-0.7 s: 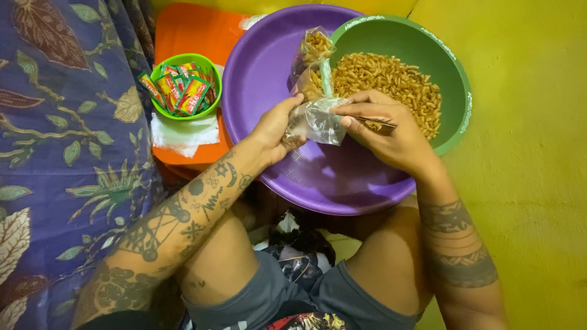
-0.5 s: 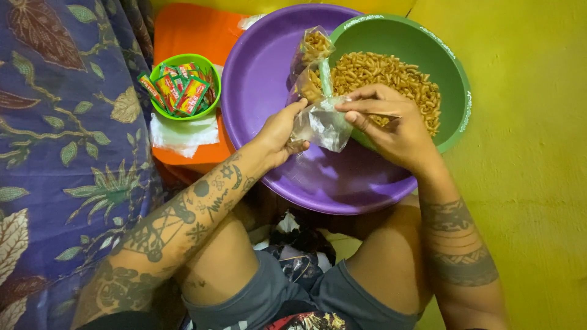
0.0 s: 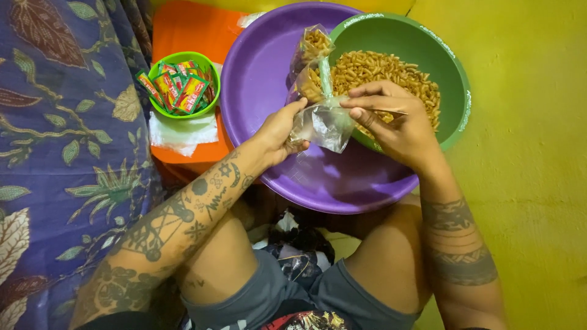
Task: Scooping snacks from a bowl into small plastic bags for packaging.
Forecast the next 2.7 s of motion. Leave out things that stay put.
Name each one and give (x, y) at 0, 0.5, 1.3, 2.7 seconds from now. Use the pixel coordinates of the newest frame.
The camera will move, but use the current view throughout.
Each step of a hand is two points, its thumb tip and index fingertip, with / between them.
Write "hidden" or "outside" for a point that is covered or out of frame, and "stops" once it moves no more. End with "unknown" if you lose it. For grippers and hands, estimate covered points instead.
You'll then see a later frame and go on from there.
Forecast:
left hand: (307, 96)/(309, 115) (310, 104)/(310, 122) (314, 110)/(316, 127) (309, 110)/(317, 125)
right hand: (349, 113)/(343, 104) (357, 104)/(349, 101) (351, 110)/(346, 104) (345, 126)/(334, 117)

